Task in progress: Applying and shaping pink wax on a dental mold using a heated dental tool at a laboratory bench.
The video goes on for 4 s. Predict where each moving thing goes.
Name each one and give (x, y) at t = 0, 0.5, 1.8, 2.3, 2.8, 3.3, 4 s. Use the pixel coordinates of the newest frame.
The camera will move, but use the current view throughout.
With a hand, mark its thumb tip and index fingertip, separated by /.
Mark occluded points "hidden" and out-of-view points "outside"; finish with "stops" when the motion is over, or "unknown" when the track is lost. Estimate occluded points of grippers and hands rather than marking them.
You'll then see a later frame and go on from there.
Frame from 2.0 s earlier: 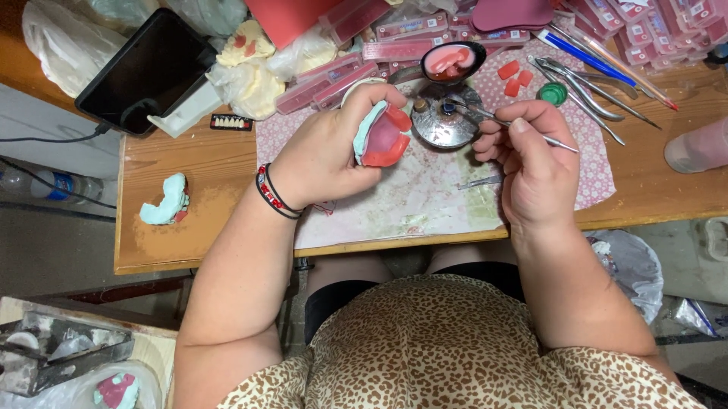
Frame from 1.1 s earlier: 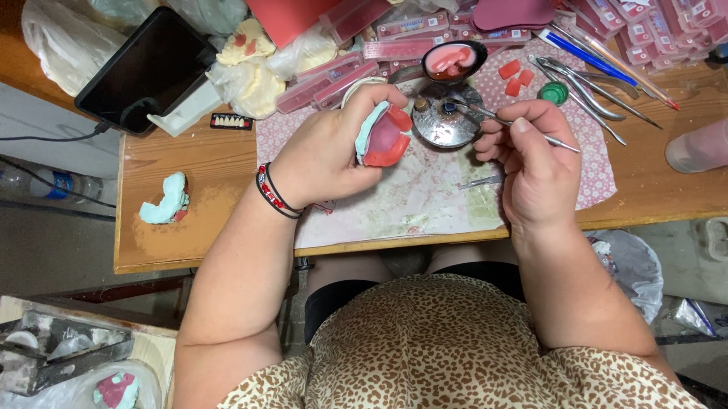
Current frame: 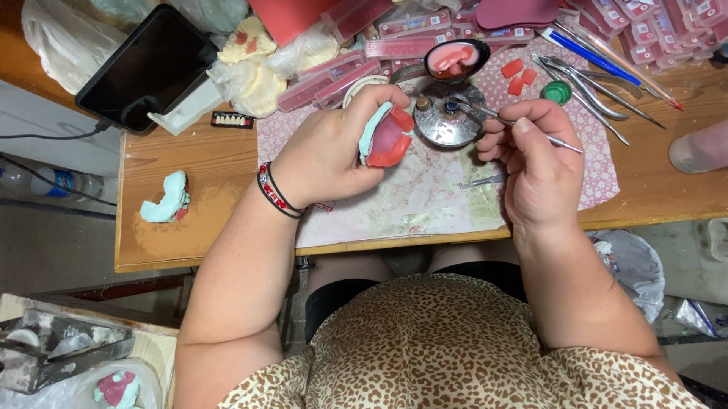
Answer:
slim metal dental wax spatula: (515, 125) (473, 171) (468, 173) (463, 177) (469, 171) (472, 170) (467, 179)
right hand: (517, 120)/(508, 115) (479, 177)/(457, 164) (474, 178)/(453, 168) (468, 182)/(450, 172) (475, 177)/(456, 168) (478, 176)/(459, 166) (475, 183)/(456, 172)

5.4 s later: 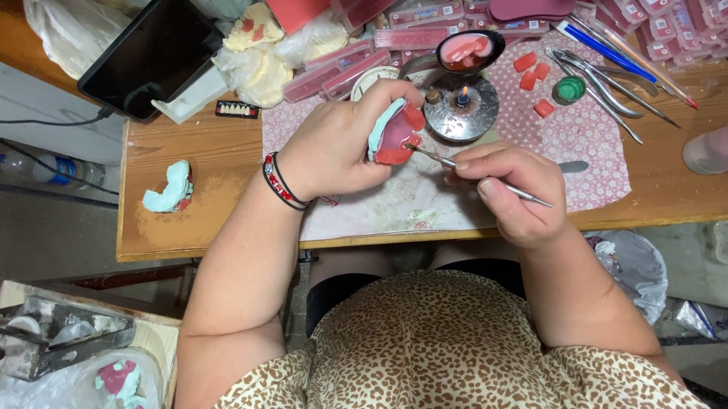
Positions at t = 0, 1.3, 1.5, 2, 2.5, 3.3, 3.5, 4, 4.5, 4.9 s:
light blue dental mold with pink wax rim: (395, 132) (396, 133) (395, 133) (393, 127) (388, 114) (397, 116) stops
slim metal dental wax spatula: (478, 176) (482, 171) (482, 171) (513, 156) (534, 122) stops
left hand: (396, 157)/(411, 100) (400, 155)/(414, 101) (404, 153)/(414, 101) (399, 154)/(415, 94) (406, 162)/(409, 80) (385, 144)/(401, 78) (387, 145)/(398, 78) stops
right hand: (486, 181)/(466, 168) (484, 182)/(466, 168) (483, 183)/(467, 168) (521, 161)/(503, 146) (539, 116)/(522, 109) (534, 118)/(518, 109) (537, 115)/(520, 109) stops

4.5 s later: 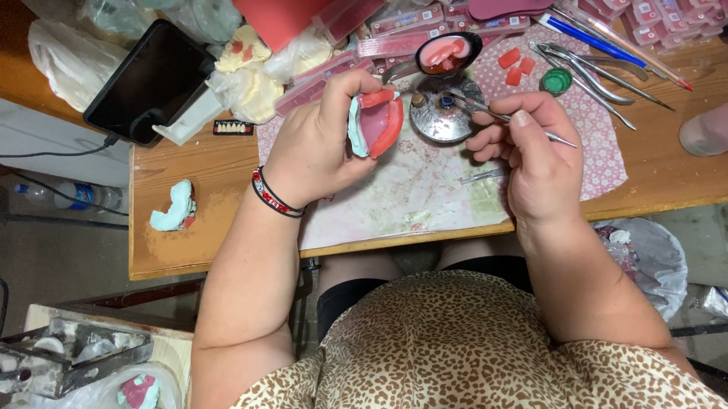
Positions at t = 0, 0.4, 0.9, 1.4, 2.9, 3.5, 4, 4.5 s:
light blue dental mold with pink wax rim: (374, 123) (376, 124) (377, 125) (376, 125) (382, 137) stops
slim metal dental wax spatula: (510, 119) (509, 120) (508, 119) (509, 120) (469, 158) (464, 164) (458, 170) (470, 154)
left hand: (368, 158)/(369, 87) (370, 157)/(370, 89) (369, 160)/(371, 91) (368, 160)/(373, 91) (391, 147)/(384, 102) (390, 145)/(383, 100) (389, 148)/(383, 100) (376, 156)/(384, 103)
right hand: (516, 112)/(498, 109) (516, 112)/(498, 109) (515, 112)/(499, 108) (515, 113)/(498, 108) (476, 166)/(459, 154) (473, 170)/(455, 160) (468, 179)/(449, 164) (477, 164)/(462, 150)

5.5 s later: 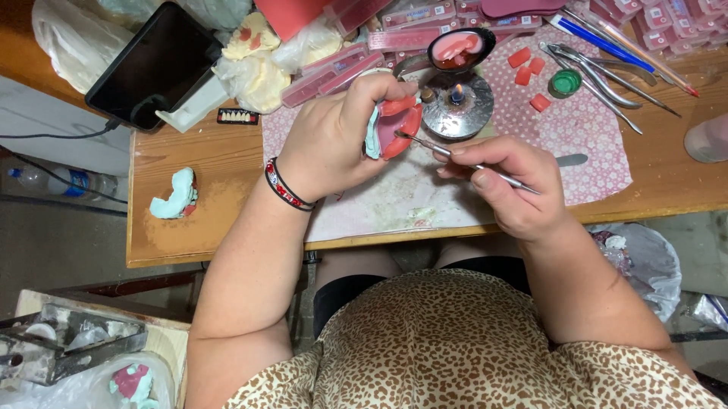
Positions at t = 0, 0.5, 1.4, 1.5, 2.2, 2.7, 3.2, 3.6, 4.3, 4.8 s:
slim metal dental wax spatula: (469, 162) (470, 163) (467, 163) (463, 168) (464, 167) (478, 151) (476, 155) (542, 68) (504, 117) (491, 146)
left hand: (406, 139)/(399, 88) (406, 139)/(398, 90) (403, 139)/(394, 88) (399, 139)/(394, 87) (392, 144)/(390, 86) (395, 145)/(396, 88) (401, 143)/(393, 88) (401, 144)/(385, 81) (414, 139)/(392, 87) (415, 138)/(392, 84)
right hand: (477, 175)/(460, 159) (476, 176)/(460, 160) (475, 179)/(459, 161) (472, 182)/(454, 163) (471, 181)/(455, 161) (484, 164)/(469, 146) (485, 163)/(469, 146) (555, 56)/(544, 60) (519, 108)/(505, 108) (497, 143)/(484, 134)

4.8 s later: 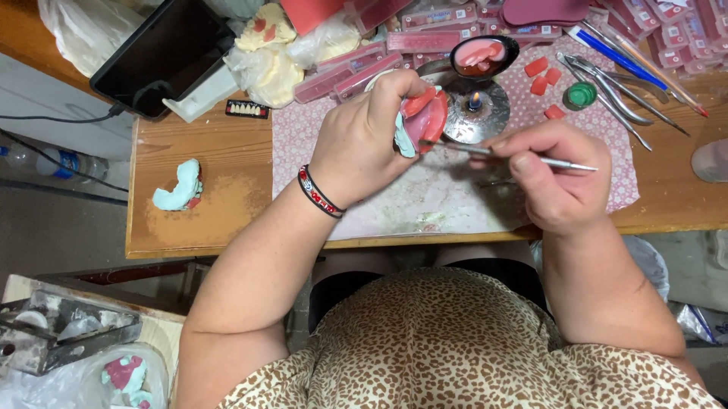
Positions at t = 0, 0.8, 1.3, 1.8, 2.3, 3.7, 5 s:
light blue dental mold with pink wax rim: (420, 123) (415, 111) (412, 109) (410, 108) (412, 109) (412, 111) (419, 120)
slim metal dental wax spatula: (510, 156) (549, 124) (552, 121) (552, 119) (552, 119) (552, 119) (503, 156)
left hand: (430, 141)/(413, 86) (427, 144)/(411, 69) (434, 148)/(410, 69) (432, 141)/(410, 69) (425, 141)/(412, 72) (419, 142)/(415, 71) (420, 148)/(420, 82)
right hand: (517, 153)/(504, 143) (550, 111)/(534, 109) (549, 109)/(539, 109) (551, 107)/(541, 104) (553, 105)/(539, 105) (550, 113)/(538, 107) (509, 159)/(487, 146)

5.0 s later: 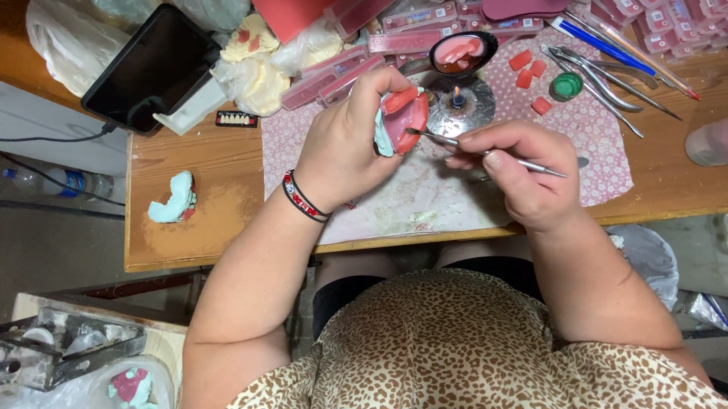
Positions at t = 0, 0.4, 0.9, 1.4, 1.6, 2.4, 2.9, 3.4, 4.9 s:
light blue dental mold with pink wax rim: (402, 122) (401, 121) (401, 121) (401, 120) (401, 121) (401, 121) (401, 121) (404, 130) (389, 107)
slim metal dental wax spatula: (486, 152) (479, 160) (483, 156) (485, 152) (478, 162) (479, 157) (490, 144) (500, 138) (546, 89)
left hand: (405, 149)/(398, 84) (401, 152)/(397, 85) (407, 146)/(397, 85) (404, 148)/(397, 86) (398, 152)/(397, 85) (401, 149)/(398, 84) (401, 150)/(402, 83) (395, 161)/(408, 92) (398, 144)/(387, 69)
right hand: (491, 155)/(470, 144) (483, 163)/(462, 154) (486, 158)/(466, 147) (487, 155)/(468, 146) (480, 164)/(460, 155) (479, 160)/(460, 151) (488, 148)/(473, 137) (499, 146)/(483, 133) (539, 93)/(531, 80)

